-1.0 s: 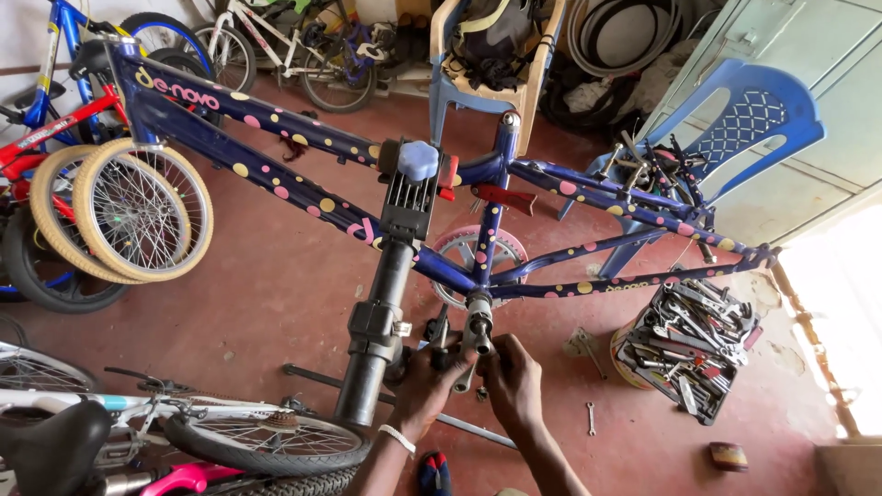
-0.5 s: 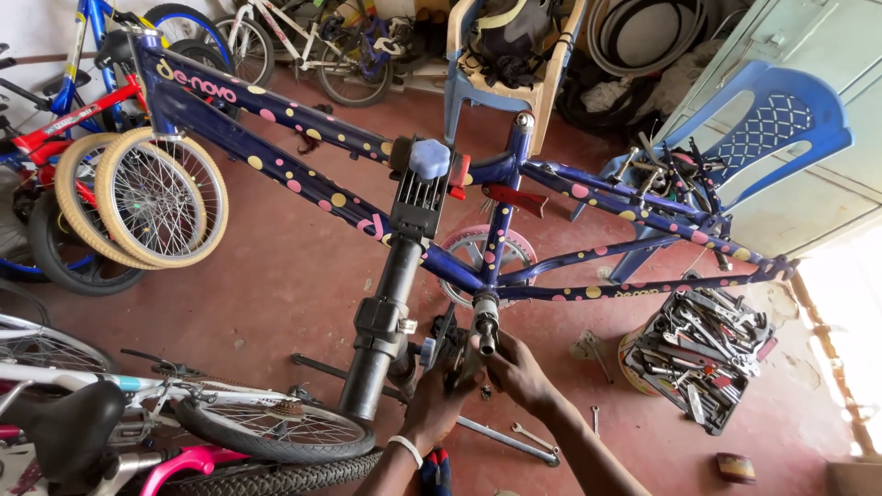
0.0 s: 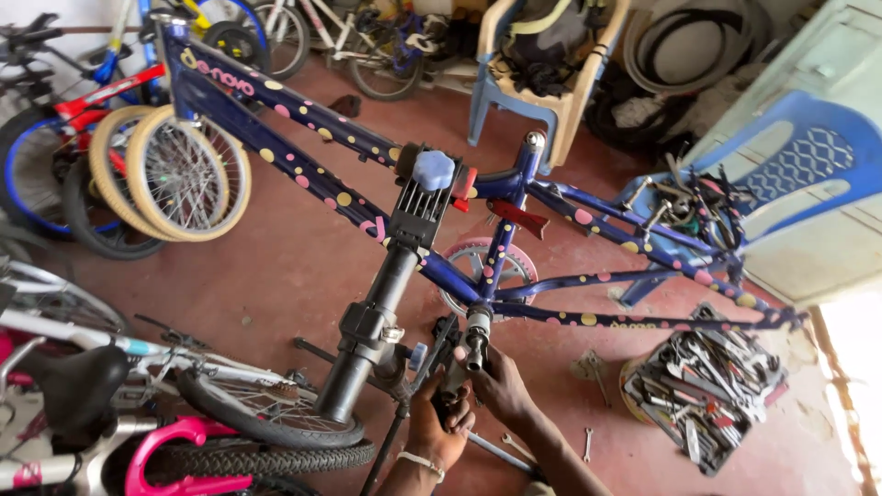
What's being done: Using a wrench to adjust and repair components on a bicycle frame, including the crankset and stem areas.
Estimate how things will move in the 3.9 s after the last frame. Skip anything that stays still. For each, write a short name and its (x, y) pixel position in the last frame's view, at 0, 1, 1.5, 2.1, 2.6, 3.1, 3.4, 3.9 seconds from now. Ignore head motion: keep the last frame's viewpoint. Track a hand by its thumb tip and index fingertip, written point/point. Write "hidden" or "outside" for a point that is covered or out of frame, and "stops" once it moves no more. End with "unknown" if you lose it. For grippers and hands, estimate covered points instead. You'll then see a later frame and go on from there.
metal wrench: (452, 386) (473, 379) (469, 367) (455, 354) (450, 374) (469, 375) (464, 358) (478, 355)
silver cylindrical bottom bracket tool: (477, 339) (501, 339) (512, 330) hidden hidden hidden hidden (484, 327)
left hand: (439, 371)/(453, 383) (441, 392)/(471, 382) (428, 387)/(438, 393) (410, 389)/(429, 390) (421, 401)/(424, 392) (476, 371)/(451, 330) (458, 366)/(451, 333) (470, 373)/(467, 331)
right hand: (462, 355)/(468, 373) (526, 343)/(521, 380) (539, 343)/(548, 382) (507, 289)/(515, 288) (468, 329)/(448, 313) (460, 339)/(452, 339) (487, 339)/(471, 327) (505, 370)/(493, 359)

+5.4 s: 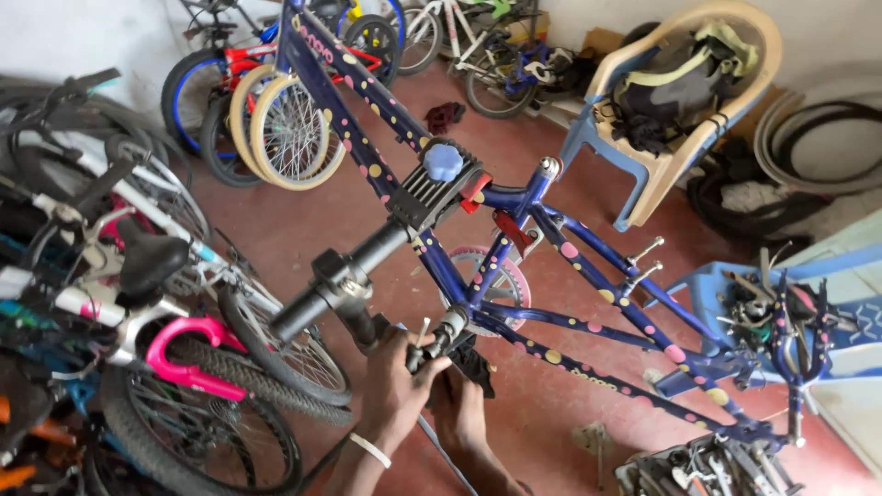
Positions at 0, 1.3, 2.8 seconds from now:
left hand: (443, 364)/(428, 348) (417, 335)/(428, 329) (420, 349)/(419, 321)
right hand: (434, 382)/(428, 390) (426, 380)/(421, 367) (414, 314)/(410, 311)

